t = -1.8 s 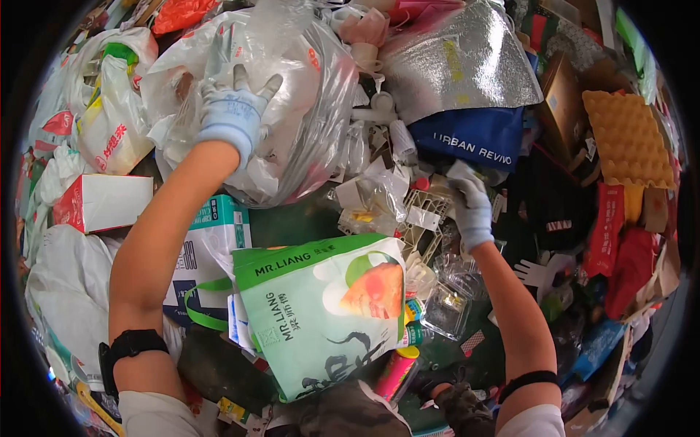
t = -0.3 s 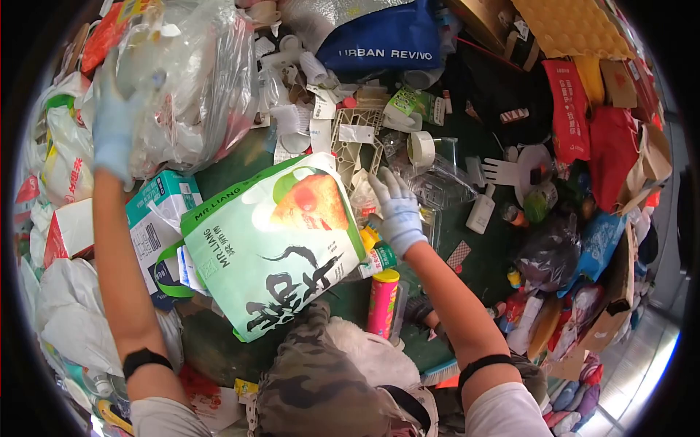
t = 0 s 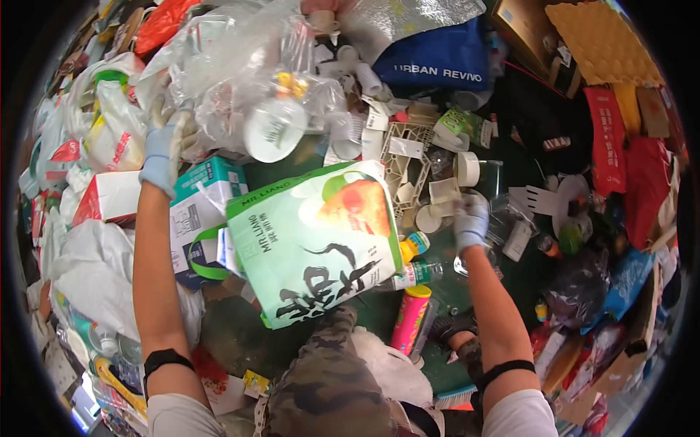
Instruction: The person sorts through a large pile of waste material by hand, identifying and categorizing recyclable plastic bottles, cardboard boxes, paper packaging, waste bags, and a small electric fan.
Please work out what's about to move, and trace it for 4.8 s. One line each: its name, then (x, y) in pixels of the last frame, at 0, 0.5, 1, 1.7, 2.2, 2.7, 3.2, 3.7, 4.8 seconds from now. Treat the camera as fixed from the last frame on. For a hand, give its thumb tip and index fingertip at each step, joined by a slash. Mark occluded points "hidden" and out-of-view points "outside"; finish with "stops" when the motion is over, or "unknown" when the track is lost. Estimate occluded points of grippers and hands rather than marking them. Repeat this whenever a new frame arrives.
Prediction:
green MR.LIANG tote bag: (315, 243) (315, 243) (315, 243) (315, 243) (315, 243) (315, 243) (335, 209) (305, 206) (452, 229)
large clear bag of plastic film: (235, 76) (225, 76) (225, 76) (213, 77) (252, 100) (226, 79) stops
crumpled clear plastic wrapper: (290, 98) (341, 134) (344, 127) (253, 89) hidden hidden hidden hidden hidden
clear bottle with green label: (413, 274) (413, 274) (413, 274) (413, 274) (413, 274) (431, 267) (466, 248) (497, 320) (497, 320)
left hand: (192, 114)/(166, 97) (361, 135)/(326, 101) (363, 159)/(370, 127) (264, 107)/(259, 76) (255, 103)/(266, 89) (265, 275)/(198, 237) (358, 293)/(354, 287) (411, 325)/(415, 312) (421, 320)/(441, 267)
right hand: (459, 202)/(463, 196) (446, 266)/(454, 261) (361, 147)/(351, 139) (266, 129)/(255, 122) (372, 143)/(375, 112) (405, 273)/(397, 254) (464, 266)/(489, 240) (334, 309)/(327, 191) (498, 253)/(506, 204)

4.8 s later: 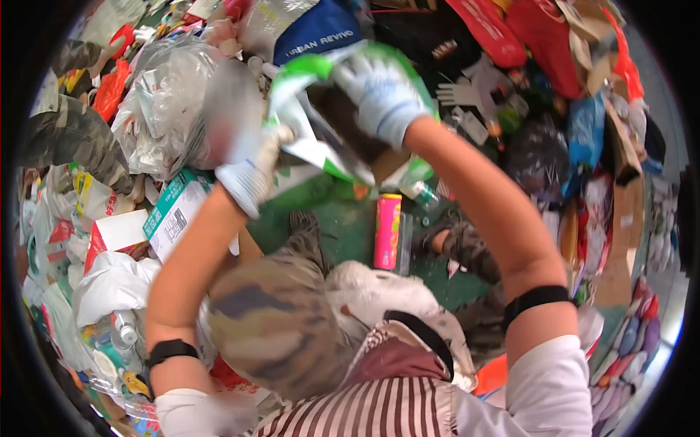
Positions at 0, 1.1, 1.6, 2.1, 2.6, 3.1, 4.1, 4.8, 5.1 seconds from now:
green MR.LIANG tote bag: (345, 120) (232, 123) (394, 147) (403, 203) (410, 199) (404, 210) (328, 184) (319, 164) (311, 153)
pink tube can: (387, 232) (383, 187) (382, 150) (380, 112) stops
left hand: (295, 135)/(298, 108) (156, 140)/(161, 129) (347, 198)/(338, 186) (362, 244)/(360, 247) (390, 257)/(385, 257) (393, 267)/(391, 270) (349, 221)/(354, 230) (297, 174)/(325, 194) (267, 170)/(300, 186)
right hand: (360, 103)/(337, 71) (364, 206)/(408, 207) (477, 113)/(465, 101) (399, 243)/(402, 194) (387, 197)/(394, 157) (375, 219)/(379, 185) (342, 198)/(319, 185) (381, 64)/(375, 60) (378, 68)/(379, 61)

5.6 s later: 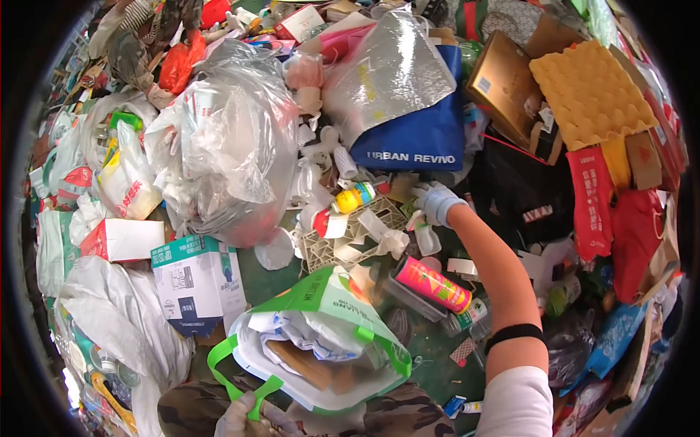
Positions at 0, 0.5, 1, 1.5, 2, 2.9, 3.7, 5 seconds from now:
green MR.LIANG tote bag: (317, 341) (300, 356) (309, 365) (317, 342) (339, 354) (342, 333) (308, 344) (347, 345)
small green carton: (405, 188) (437, 219) (312, 371) (344, 338) (349, 338) (356, 338) (345, 337) hidden
small pink and white carton: (442, 217) (435, 226) (392, 271) (295, 357) (333, 381) (331, 363) hidden hidden
crumpled white tissue: (393, 243) (393, 243) (393, 243) (394, 253) (295, 376) (296, 359) (303, 334) hidden
small flat packet with red mark: hidden (409, 190) (409, 190) (409, 190) (409, 190) (426, 192) (269, 346) hidden
left hand: (251, 395)/(283, 424) (251, 402)/(246, 397) (236, 425)/(247, 418) (236, 414)/(252, 408) (235, 423)/(248, 406) (234, 407)/(245, 389) (230, 416)/(243, 402) (255, 414)/(264, 397)
right hand: (429, 215)/(415, 205) (432, 232)/(439, 209) (319, 380)/(291, 334) (393, 256)/(384, 224) (335, 383)/(307, 349) (430, 215)/(430, 205) (342, 238)/(338, 216) (293, 364)/(292, 351)

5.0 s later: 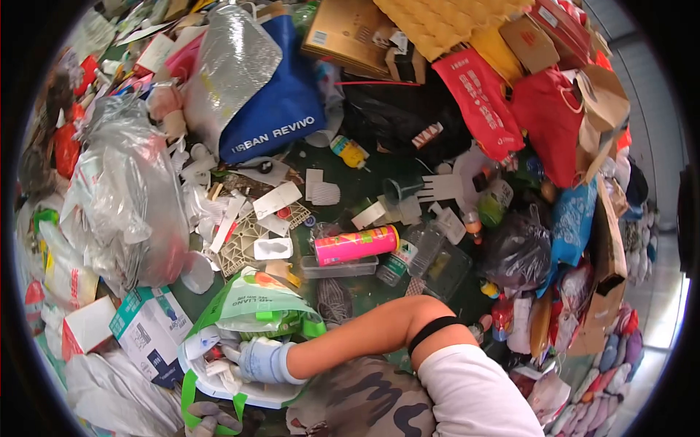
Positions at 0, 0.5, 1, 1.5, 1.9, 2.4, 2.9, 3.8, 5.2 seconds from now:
green MR.LIANG tote bag: (252, 333) (261, 338) (256, 330) (250, 325) (244, 316) (243, 329) (253, 342) (255, 383) (255, 383)
blue URBAN REVIVO bag with foil flap: (257, 93) (257, 93) (257, 93) (163, 88) (191, 120) stops
black strap with cords and red tabs: hidden hidden hidden hidden (273, 114) (274, 160) (303, 232) (348, 284) outside
left hand: (209, 422)/(211, 405) (192, 414)/(192, 398) (199, 392)/(202, 378) (201, 387)/(203, 373) (191, 389)/(191, 370) (187, 393)/(190, 379) (215, 413)/(219, 402) outside/(184, 431) outside
right hand: (242, 369)/(238, 358) (387, 208)/(387, 199) (330, 123)/(344, 112) (197, 134)/(195, 106) (290, 127)/(291, 103) (302, 201)/(300, 198) (351, 249)/(350, 232) (388, 253)/(395, 240) (206, 374)/(178, 366)

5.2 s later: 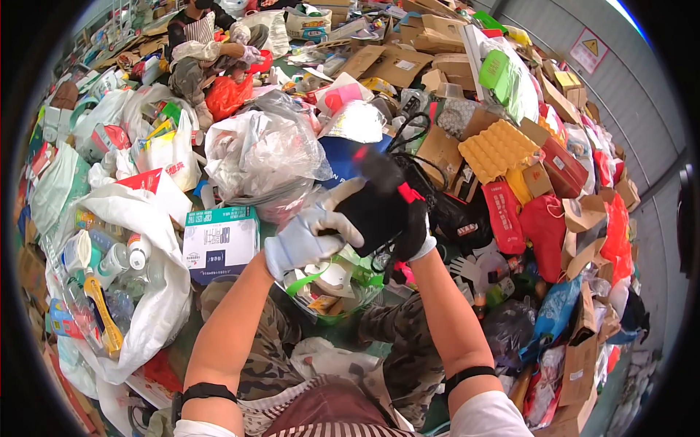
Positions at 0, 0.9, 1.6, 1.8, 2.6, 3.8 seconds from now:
black strap with cords and red tabs: (385, 205) (362, 208) (368, 225) (364, 216) (358, 221) (359, 148)
left hand: (339, 244)/(354, 238) (351, 232)/(340, 205) (321, 220)/(322, 203) (327, 230)/(330, 204) (333, 234)/(333, 210) (322, 184)/(327, 184)
right hand: (397, 195)/(391, 186) (426, 183)/(437, 170) (470, 190)/(478, 181) (471, 188)/(477, 181) (453, 186)/(440, 177) (410, 126)/(409, 99)

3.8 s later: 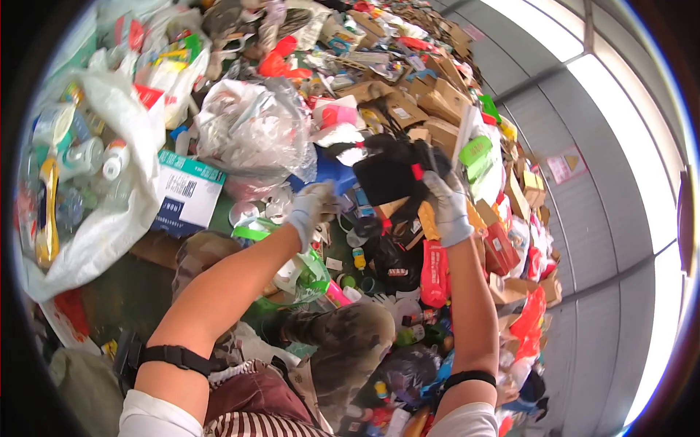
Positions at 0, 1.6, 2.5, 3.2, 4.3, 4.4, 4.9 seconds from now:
large black trash bag: (392, 262) (392, 262) (392, 262) (403, 263) (424, 259) (430, 246) (471, 199)
yellow egg-crate foam sheet: (429, 221) (429, 221) (429, 221) (429, 221) (453, 229) (461, 224) (444, 215)
left hand: (331, 183)/(331, 186) (300, 196)/(300, 204) (335, 215)/(329, 214) (345, 235)/(337, 239) (372, 252)/(364, 246) (371, 260)/(356, 236) (388, 222)/(369, 192)

